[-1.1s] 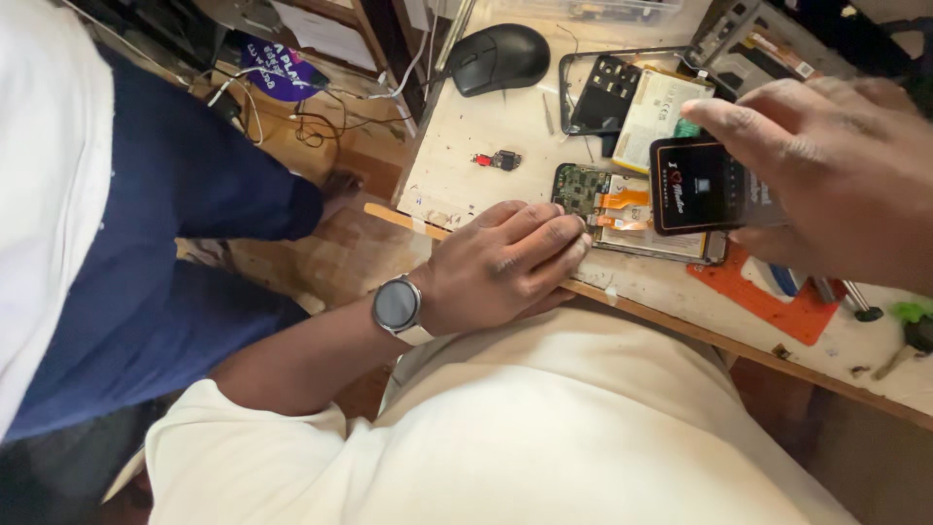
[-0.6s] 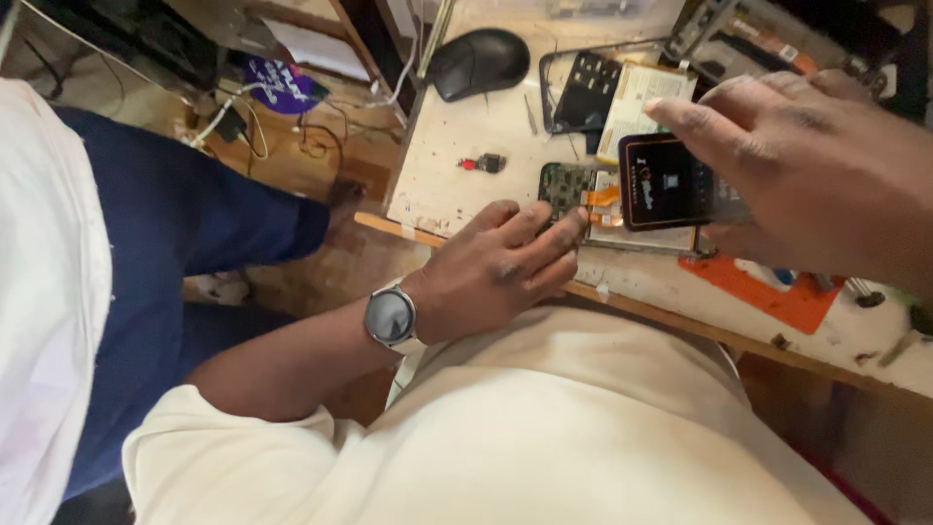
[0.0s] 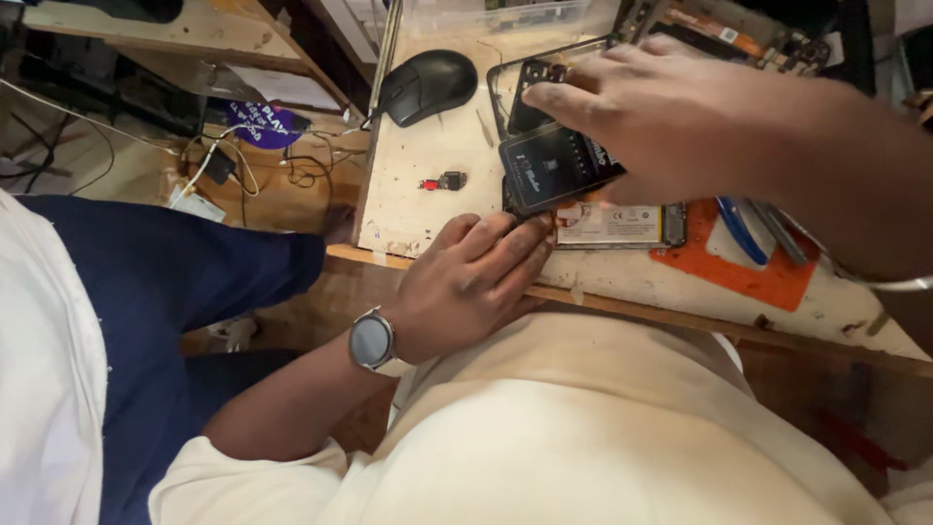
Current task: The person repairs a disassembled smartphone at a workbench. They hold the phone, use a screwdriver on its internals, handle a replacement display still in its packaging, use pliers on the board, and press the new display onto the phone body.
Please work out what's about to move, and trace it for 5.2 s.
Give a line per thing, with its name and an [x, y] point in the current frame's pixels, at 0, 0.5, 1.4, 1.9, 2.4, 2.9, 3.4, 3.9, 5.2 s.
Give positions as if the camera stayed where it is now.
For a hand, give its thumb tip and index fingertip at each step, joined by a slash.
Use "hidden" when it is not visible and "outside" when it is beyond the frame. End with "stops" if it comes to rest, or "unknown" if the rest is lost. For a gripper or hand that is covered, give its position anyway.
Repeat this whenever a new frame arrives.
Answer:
left hand: [530, 301]/[546, 243] [527, 295]/[542, 247] [521, 288]/[543, 247] [522, 285]/[543, 247] [516, 289]/[540, 245] [510, 285]/[541, 238] [513, 285]/[540, 239] [520, 292]/[540, 240] [554, 272]/[513, 184]
right hand: [611, 205]/[540, 80] [567, 336]/[579, 278] [563, 328]/[561, 266] [563, 328]/[564, 268] [570, 326]/[579, 262] [575, 323]/[581, 259] [575, 319]/[580, 260] [565, 269]/[554, 155] [607, 209]/[577, 81]

